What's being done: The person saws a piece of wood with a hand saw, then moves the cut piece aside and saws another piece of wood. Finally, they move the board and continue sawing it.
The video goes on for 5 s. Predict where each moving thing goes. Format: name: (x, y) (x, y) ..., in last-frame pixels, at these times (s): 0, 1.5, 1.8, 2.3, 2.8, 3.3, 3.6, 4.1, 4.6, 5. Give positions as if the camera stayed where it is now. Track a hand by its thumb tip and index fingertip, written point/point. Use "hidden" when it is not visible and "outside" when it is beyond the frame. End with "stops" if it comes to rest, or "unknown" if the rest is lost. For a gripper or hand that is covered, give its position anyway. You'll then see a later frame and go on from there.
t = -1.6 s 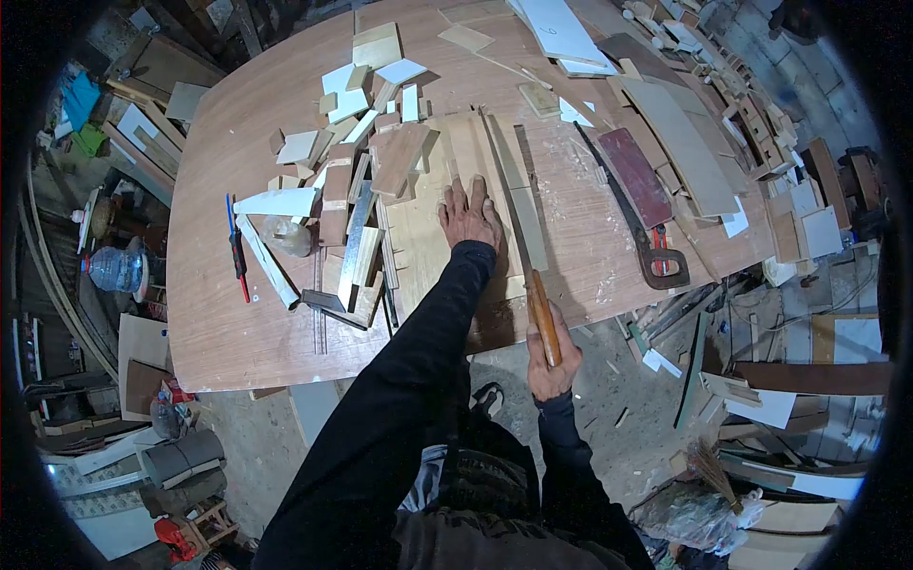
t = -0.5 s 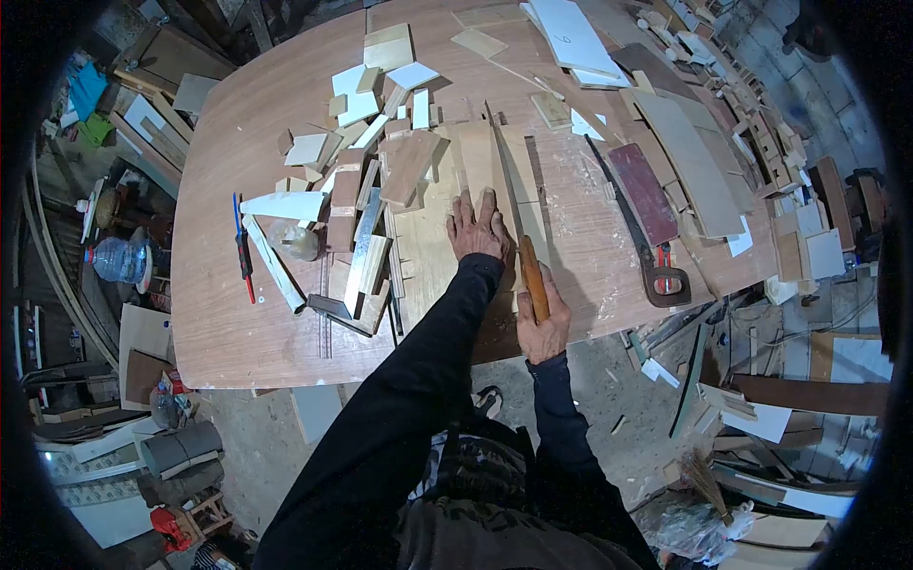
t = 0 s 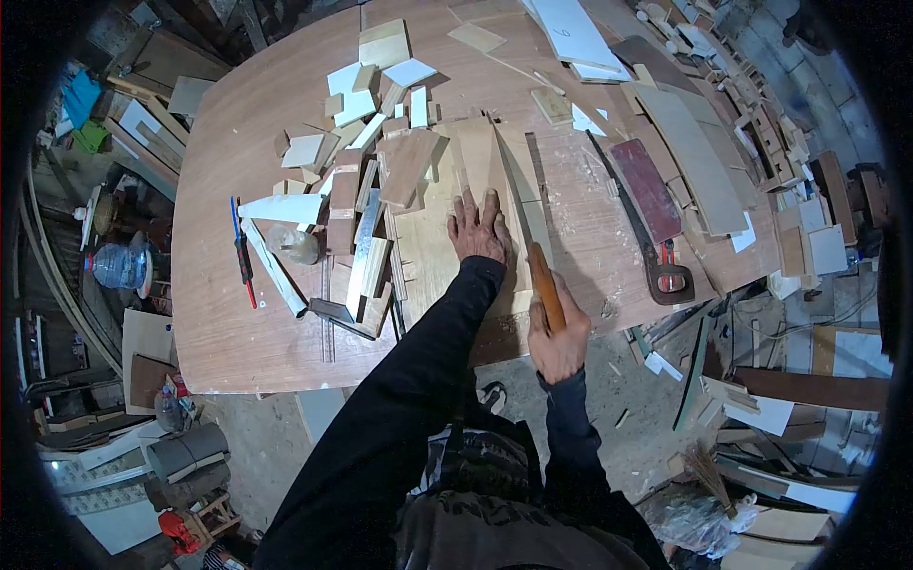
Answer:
hand saw with orange wooden handle: (525, 232) (521, 244) (547, 262) (570, 267) (589, 278) (609, 273) (577, 282) (549, 280) (534, 271) (531, 272)
long rectangular plywood board: (506, 205) (509, 206) (503, 207) (520, 210) (544, 200) (526, 218) (504, 204) (491, 197) (508, 202) (506, 202)
left hand: (499, 218)/(492, 191) (493, 216)/(485, 186) (495, 214)/(494, 187) (526, 226)/(515, 199) (551, 244)/(535, 193) (501, 226)/(508, 199) (491, 215)/(481, 195) (495, 215)/(472, 192) (498, 217)/(473, 186) (495, 208)/(475, 187)
right hand: (535, 303)/(550, 268) (526, 331)/(547, 298) (551, 345)/(570, 315) (573, 352)/(595, 324) (596, 379)/(613, 354) (605, 383)/(623, 357) (578, 378)/(598, 355) (554, 370)/(574, 346) (543, 361)/(561, 335) (537, 362)/(556, 337)

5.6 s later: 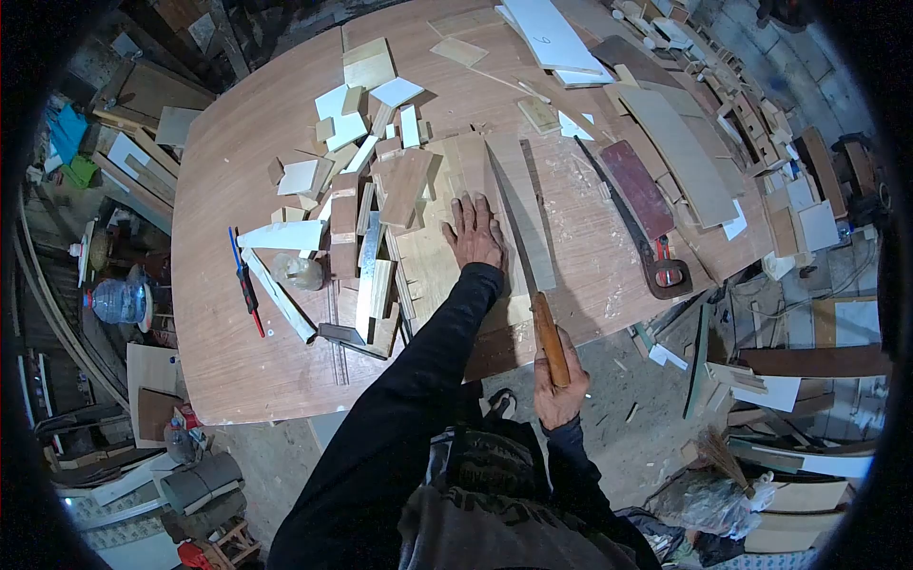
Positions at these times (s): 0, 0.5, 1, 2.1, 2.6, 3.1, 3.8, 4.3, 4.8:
hand saw with orange wooden handle: (528, 271) (529, 280) (536, 290) (547, 323) (546, 317) (547, 319) (551, 326) (552, 332) (549, 342)
long rectangular plywood board: (505, 211) (510, 215) (516, 224) (530, 254) stops
left hand: (492, 221)/(478, 194) (495, 226)/(479, 199) (502, 244)/(483, 213) (511, 264)/(489, 240) (489, 239)/(454, 224) (491, 238)/(456, 222) (511, 267)/(498, 237) stops
right hand: (541, 359)/(558, 329) (542, 362)/(557, 330) (550, 375)/(563, 348) (559, 402)/(575, 376) (562, 401)/(574, 375) (561, 402)/(575, 376) (560, 399)/(575, 376) (560, 412)/(574, 389) (553, 416)/(569, 393)

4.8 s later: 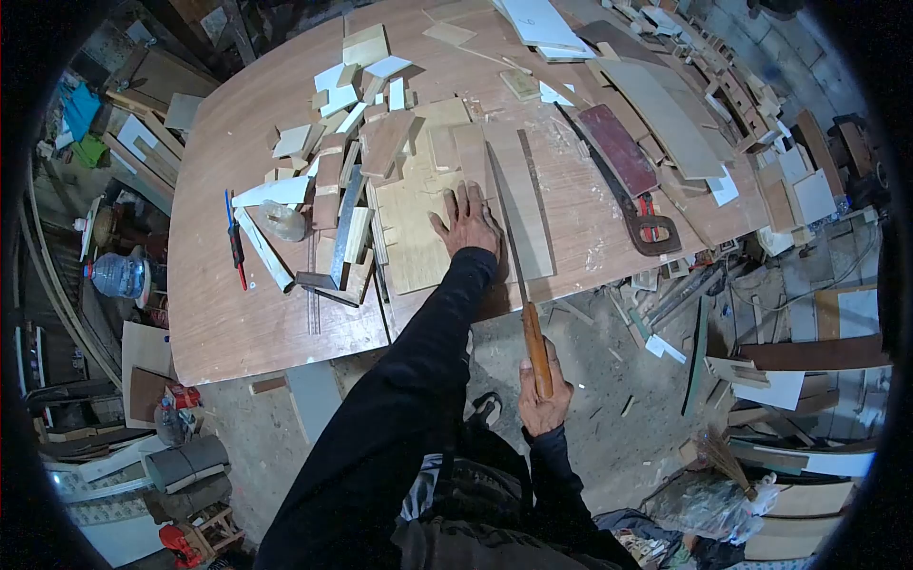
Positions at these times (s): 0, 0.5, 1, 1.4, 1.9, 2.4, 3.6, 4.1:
hand saw with orange wooden handle: (519, 278) (522, 277) (523, 281) (525, 294) (519, 293) (534, 299) (544, 265) (542, 265)
long rectangular plywood board: (505, 199) (507, 200) (507, 198) (507, 198) (506, 200) (508, 200) (501, 202) (464, 212)
left hand: (482, 216)/(470, 184) (486, 211)/(473, 182) (481, 199)/(470, 169) (482, 201)/(472, 171) (482, 204)/(472, 170) (484, 203)/(470, 168) (481, 179)/(453, 175) (429, 191)/(422, 187)
right hand: (526, 363)/(543, 337) (536, 365)/(554, 336) (529, 365)/(547, 337) (527, 378)/(543, 353) (523, 379)/(539, 357) (539, 388)/(556, 366) (546, 353)/(567, 330) (551, 350)/(568, 327)

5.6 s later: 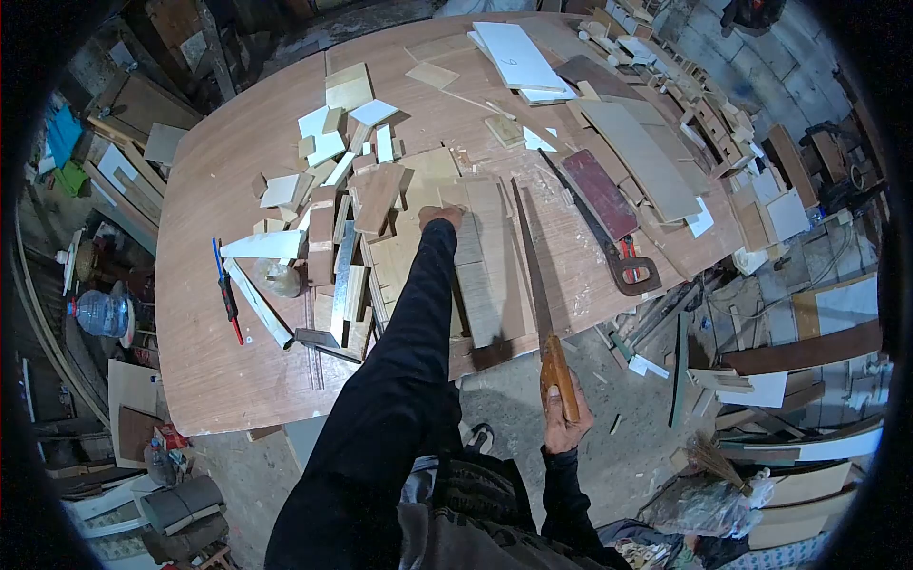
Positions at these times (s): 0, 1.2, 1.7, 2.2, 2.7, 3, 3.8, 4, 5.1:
hand saw with orange wooden handle: (541, 311) (524, 315) (522, 312) (519, 312) (514, 309) (514, 312) (507, 306) (506, 311) (501, 303)
long rectangular plywood board: (489, 262) (500, 265) (512, 264) (488, 261) (490, 256) (491, 255) (493, 246) (485, 248) (467, 239)
small square plywood piece: (455, 198) (447, 200) (448, 206) (442, 212) stops
left hand: (457, 213)/(440, 215) (462, 215)/(443, 217) (458, 224)/(447, 200) (456, 225)/(444, 202) (461, 219)/(434, 202) (458, 213)/(434, 202) (453, 213)/(441, 215) (454, 211)/(439, 214) (450, 206)/(432, 199)
right hand: (556, 388)/(567, 368) (543, 390)/(554, 368) (543, 386)/(553, 364) (534, 389)/(549, 364) (533, 386)/(547, 362) (532, 388)/(546, 363) (525, 378)/(536, 354) (524, 385)/(535, 361) (519, 379)/(531, 354)

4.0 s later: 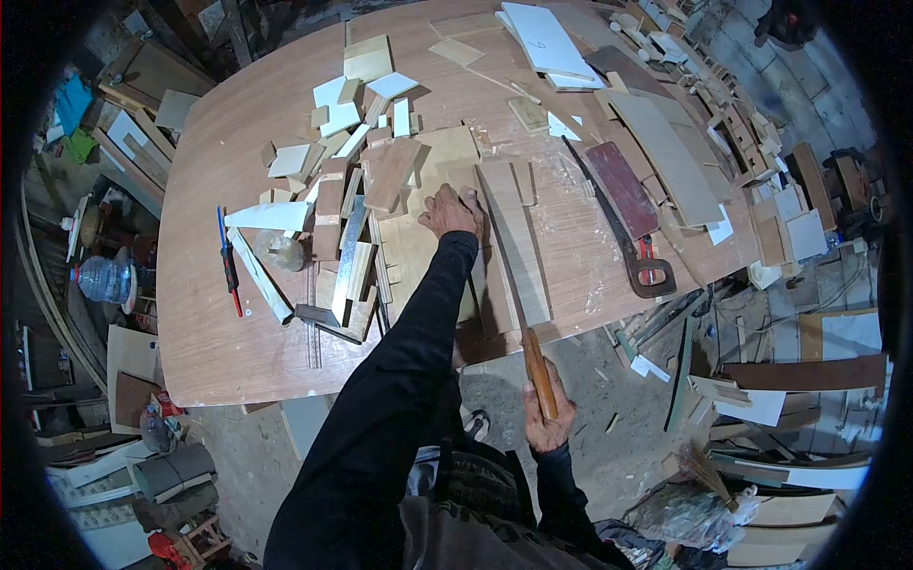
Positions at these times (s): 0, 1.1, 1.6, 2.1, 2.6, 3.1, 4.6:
hand saw with orange wooden handle: (518, 304) (512, 295) (540, 299) (542, 296) (520, 282) (517, 268) (519, 287)
long rectangular plywood board: (511, 242) (489, 229) (507, 211) (507, 211) (507, 211) (507, 211) (518, 210)
small square plywood piece: (456, 188) (453, 188) (460, 172) (466, 185) (448, 208) (447, 202) (453, 188)
left hand: (470, 192)/(454, 195) (466, 188)/(448, 178) (481, 183)/(462, 149) (484, 219)/(474, 151) (442, 240)/(451, 171) (454, 235)/(451, 166) (485, 231)/(478, 199)
right hand: (530, 384)/(543, 359) (524, 376)/(539, 351) (548, 387)/(562, 366) (551, 381)/(564, 359) (532, 362)/(546, 339) (527, 352)/(544, 327) (523, 378)/(541, 352)

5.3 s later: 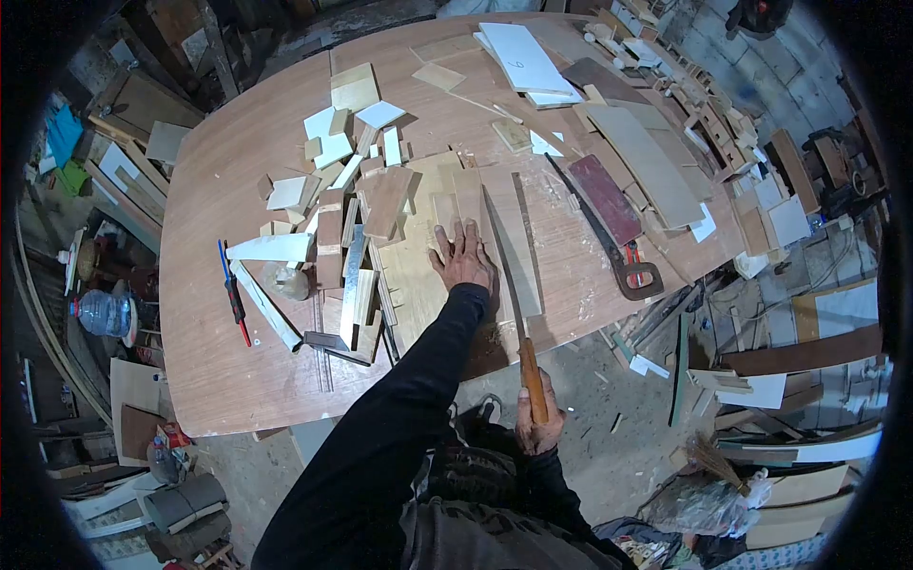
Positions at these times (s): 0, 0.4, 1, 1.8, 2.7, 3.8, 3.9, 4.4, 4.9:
hand saw with orange wooden handle: (516, 313) (516, 312) (508, 297) (512, 300) (514, 322) (525, 332) (519, 334) (521, 348) (522, 329)
long rectangular plywood board: (499, 244) (507, 246) (479, 235) (496, 227) (514, 232) (534, 238) (536, 238) (533, 253) (527, 243)
right hand: (523, 392)/(538, 369) (531, 396)/(544, 368) (527, 378)/(541, 349) (522, 374)/(534, 351) (529, 397)/(541, 376) (526, 419)/(541, 397) (522, 419)/(535, 397) (518, 432)/(536, 412) (518, 397)/(532, 381)

